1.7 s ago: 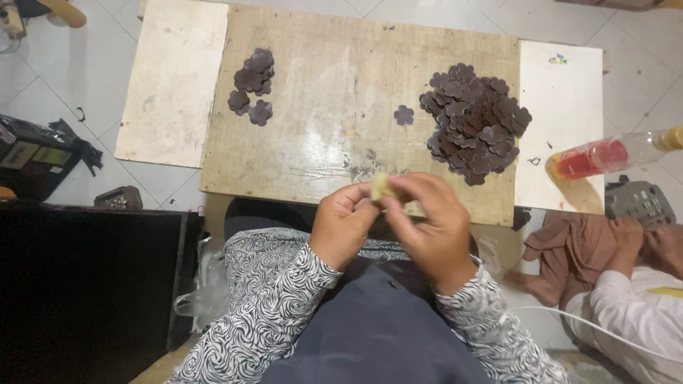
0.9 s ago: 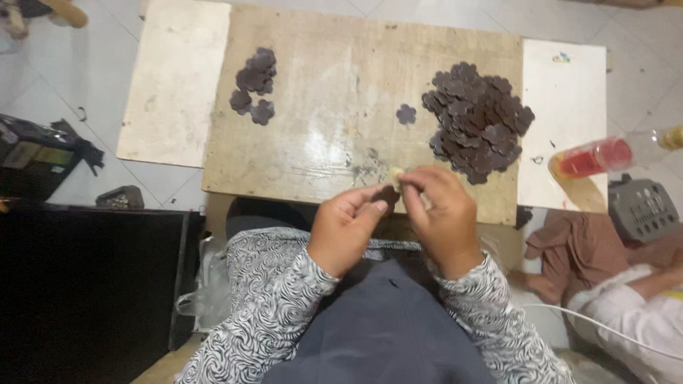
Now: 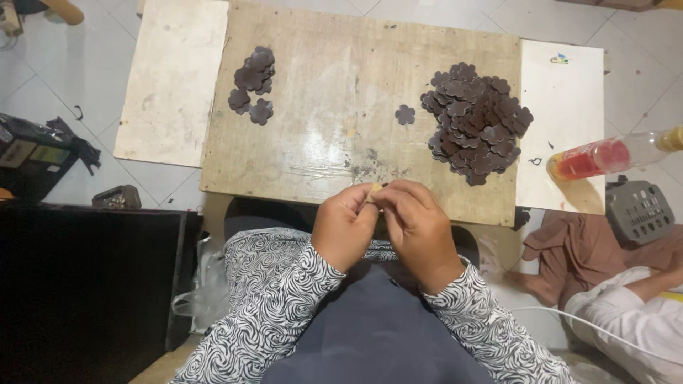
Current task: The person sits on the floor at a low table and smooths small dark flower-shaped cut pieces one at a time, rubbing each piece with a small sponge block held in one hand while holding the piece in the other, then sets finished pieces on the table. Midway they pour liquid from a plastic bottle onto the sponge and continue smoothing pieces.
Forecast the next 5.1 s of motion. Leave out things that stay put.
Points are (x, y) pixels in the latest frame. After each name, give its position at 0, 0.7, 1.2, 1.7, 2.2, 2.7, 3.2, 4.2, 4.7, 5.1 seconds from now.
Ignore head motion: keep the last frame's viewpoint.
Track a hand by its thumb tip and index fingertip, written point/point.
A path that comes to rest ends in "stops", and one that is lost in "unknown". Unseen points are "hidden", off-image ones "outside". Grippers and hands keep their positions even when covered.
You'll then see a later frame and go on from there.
small yellow sponge block: (375, 191) (397, 174) (394, 173) (375, 192) (374, 201) (404, 182) (383, 196) hidden hidden hidden
dark brown flower-shaped piece: hidden (392, 193) (391, 195) (380, 184) (380, 185) (369, 189) (378, 182) (379, 191) (385, 199) (379, 203)
left hand: (374, 203)/(385, 190) (384, 200)/(392, 183) (388, 203)/(396, 186) (368, 190)/(382, 187) (362, 188)/(377, 178) (352, 187)/(370, 184) (368, 182)/(380, 169) (380, 199)/(396, 185) (382, 205)/(399, 192) (379, 207)/(397, 195)
right hand: (388, 203)/(384, 191) (403, 181)/(404, 170) (404, 178)/(402, 168) (383, 206)/(382, 191) (384, 209)/(380, 197) (414, 183)/(415, 171) (383, 206)/(381, 187) (398, 197)/(393, 182) (400, 192)/(393, 179) (387, 202)/(381, 189)

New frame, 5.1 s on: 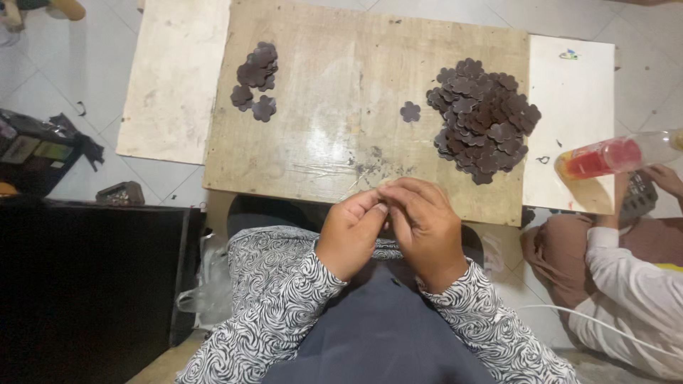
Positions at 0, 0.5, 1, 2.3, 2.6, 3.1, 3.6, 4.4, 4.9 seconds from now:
dark brown flower-shaped piece: (383, 202) (373, 188) (369, 187) (370, 194) (378, 204) (377, 207) (374, 213) (375, 200) (374, 195)
left hand: (383, 206)/(401, 194) (372, 197)/(388, 187) (356, 194)/(372, 184) (376, 203)/(391, 194) (378, 212)/(393, 201) (376, 217)/(394, 208) (373, 218)/(390, 210) (375, 212)/(392, 197) (372, 206)/(388, 191)
right hand: (391, 202)/(386, 189) (393, 207)/(387, 191) (380, 218)/(377, 203) (397, 201)/(393, 184) (392, 201)/(386, 185) (389, 205)/(383, 190) (384, 215)/(377, 200) (401, 208)/(396, 194) (395, 210)/(390, 194)

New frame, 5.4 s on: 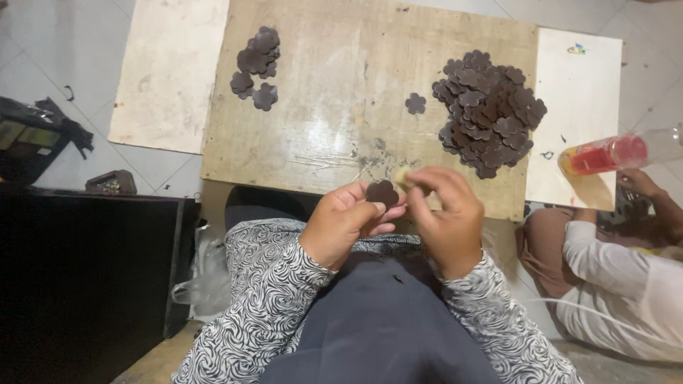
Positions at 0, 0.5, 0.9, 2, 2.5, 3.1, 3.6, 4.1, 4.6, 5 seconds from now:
small yellow sponge block: (404, 178) (396, 201) hidden hidden (363, 206) (387, 186) (399, 179) hidden hidden hidden
dark brown flower-shaped piece: (382, 194) (381, 187) (379, 187) (375, 187) (370, 187) (368, 188) (378, 189) (379, 187) stops
left hand: (377, 206)/(389, 196) (379, 197)/(385, 188) (378, 199)/(385, 194) (358, 190)/(381, 186) (354, 177)/(379, 174) (354, 178)/(375, 177) (370, 193)/(385, 178) (379, 200)/(397, 180) (365, 187)/(386, 171) (364, 184)/(383, 174)
right hand: (411, 187)/(411, 171) (402, 201)/(398, 185) (390, 203)/(383, 187) (365, 223)/(363, 208) (371, 222)/(366, 210) (394, 201)/(389, 186) (408, 195)/(407, 175) (395, 206)/(391, 190) (373, 220)/(370, 210) (381, 218)/(378, 202)

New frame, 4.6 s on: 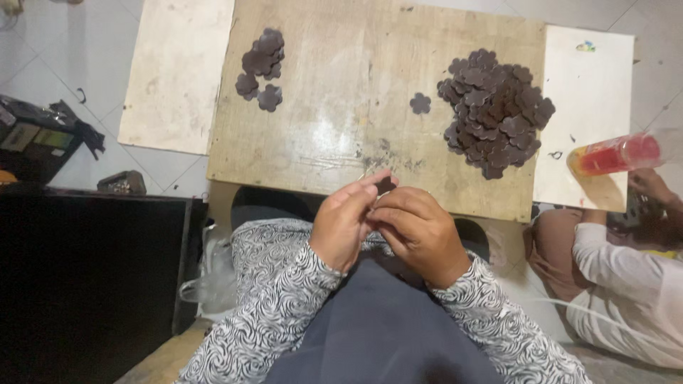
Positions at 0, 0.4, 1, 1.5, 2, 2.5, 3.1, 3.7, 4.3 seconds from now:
small yellow sponge block: hidden hidden hidden (381, 192) (458, 165) (444, 175) (449, 167) (452, 168) (431, 174)
dark brown flower-shaped piece: (384, 187) (383, 184) (381, 203) (375, 187) (352, 167) hidden hidden hidden hidden
dark brown flower-shaped piece: (420, 103) (420, 103) (420, 103) (420, 103) (420, 103) (420, 103) (420, 103) (412, 115) (394, 167)
left hand: (369, 188)/(390, 172) (368, 185)/(387, 175) (372, 191)/(390, 183) (363, 182)/(381, 174) (322, 165)/(350, 152) (278, 89)/(255, 79) (398, 133)/(383, 103) (410, 125)/(406, 114) (394, 181)/(385, 156)
right hand: (376, 222)/(374, 212) (384, 220)/(381, 204) (396, 198)/(392, 183) (387, 207)/(386, 194) (461, 166)/(467, 151) (448, 174)/(451, 164) (454, 176)/(452, 164) (441, 166)/(452, 152) (432, 171)/(437, 162)

